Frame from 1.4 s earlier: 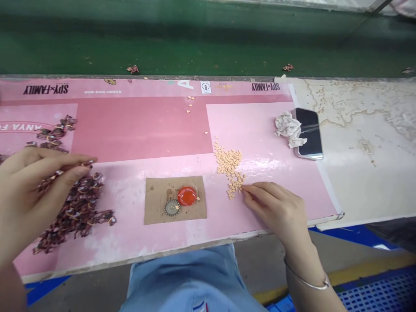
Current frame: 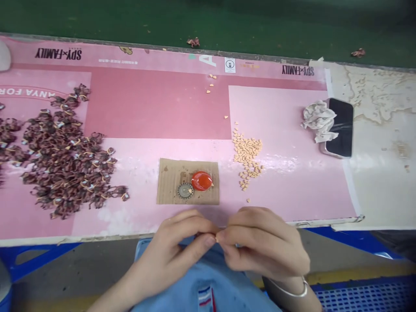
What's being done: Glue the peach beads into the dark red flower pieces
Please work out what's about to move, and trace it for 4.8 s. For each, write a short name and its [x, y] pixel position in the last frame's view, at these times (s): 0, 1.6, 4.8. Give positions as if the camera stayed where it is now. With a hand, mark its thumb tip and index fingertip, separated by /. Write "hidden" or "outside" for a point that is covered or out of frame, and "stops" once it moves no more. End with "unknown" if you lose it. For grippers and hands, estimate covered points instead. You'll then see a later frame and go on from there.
dark red flower piece: hidden [181, 207] [195, 44]
peach bead: [216, 237] [212, 183] hidden
left hand: [215, 231]/[222, 244] [176, 209]/[182, 196] unknown
right hand: [227, 218]/[225, 234] [220, 180]/[216, 188] [250, 220]/[245, 221]

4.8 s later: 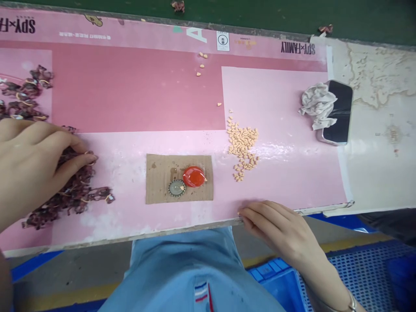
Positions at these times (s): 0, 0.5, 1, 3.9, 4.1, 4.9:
dark red flower piece: hidden hidden [141, 203] [167, 8] stops
dark red flower piece: hidden hidden [89, 170] [89, 170] [94, 168] [98, 216]
peach bead: [239, 214] [212, 186] [203, 179] hidden hidden hidden
right hand: [246, 214]/[241, 215] [220, 182]/[216, 193] [212, 175]/[206, 186] [242, 175]/[238, 172] [242, 175]/[239, 173] [211, 178]/[201, 180]

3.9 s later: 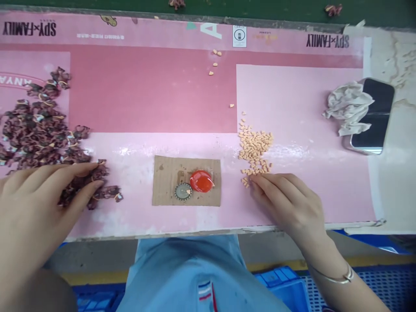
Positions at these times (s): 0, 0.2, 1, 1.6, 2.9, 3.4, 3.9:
dark red flower piece: [99, 170] [104, 167] [104, 220] [122, 185] [181, 245] [154, 99] outside
peach bead: hidden hidden [210, 183] [209, 195] [176, 237] hidden hidden
right hand: [252, 181]/[248, 179] [252, 181]/[248, 180] [219, 184]/[208, 186] [220, 198]/[207, 199] [189, 247]/[167, 243] [281, 191]/[274, 188] [249, 183]/[248, 184]

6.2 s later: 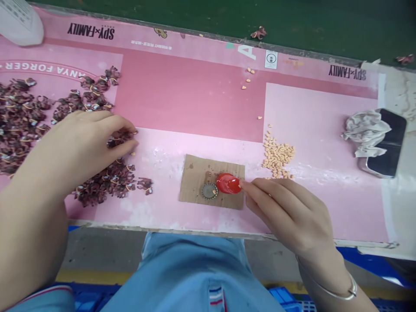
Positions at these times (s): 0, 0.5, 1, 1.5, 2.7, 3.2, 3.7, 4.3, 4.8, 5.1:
dark red flower piece: [122, 138] [183, 196] [212, 215] [213, 199] hidden hidden [202, 23] outside hidden hidden
peach bead: [240, 183] [245, 201] [217, 220] [216, 202] hidden hidden hidden hidden hidden hidden
crumpled white tissue: [366, 132] [366, 132] [366, 132] [366, 132] [349, 127] [359, 130] [397, 133] [402, 141] [387, 124] outside
left hand: [135, 135]/[128, 133] [179, 196]/[183, 184] [205, 215]/[204, 199] [218, 206]/[205, 201] unknown
right hand: [253, 193]/[240, 186] [253, 198]/[241, 202] [230, 216]/[218, 217] [226, 221]/[212, 198] [360, 128]/[345, 136] [352, 137]/[388, 114] outside [403, 123]/outside outside outside

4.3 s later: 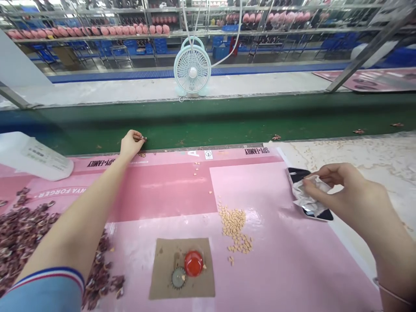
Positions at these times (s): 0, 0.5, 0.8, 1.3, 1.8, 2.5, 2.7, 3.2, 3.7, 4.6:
dark red flower piece: [141, 139] [260, 150] stops
crumpled white tissue: [310, 194] [264, 200] [275, 211] [278, 234] [281, 252] [290, 274] [294, 279] [277, 263] outside outside
left hand: [148, 137]/[142, 134] [214, 168]/[215, 159] [291, 221]/[284, 210] [297, 234]/[292, 240] [295, 250]/[302, 265] [311, 267]/[316, 283] [314, 269]/[317, 287] [270, 264]/[289, 288] [268, 307]/outside outside
right hand: [299, 183]/[321, 178] [288, 196]/[281, 201] [293, 210]/[294, 214] [305, 240]/[310, 241] [320, 261]/[313, 260] [362, 292]/[337, 283] [381, 302]/[350, 292] [296, 287]/[310, 298] outside outside

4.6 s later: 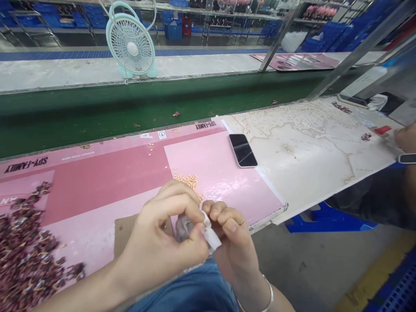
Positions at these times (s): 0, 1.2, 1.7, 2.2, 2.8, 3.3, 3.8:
peach bead: hidden hidden hidden hidden hidden [139, 271] [161, 226]
crumpled white tissue: [198, 230] [215, 139] stops
right hand: [222, 227]/[219, 226] [261, 207]/[251, 211] [206, 193]/[201, 195] [163, 248]/[158, 260] [137, 285]/[133, 300] [147, 267]/[137, 281] [165, 228]/[167, 229]

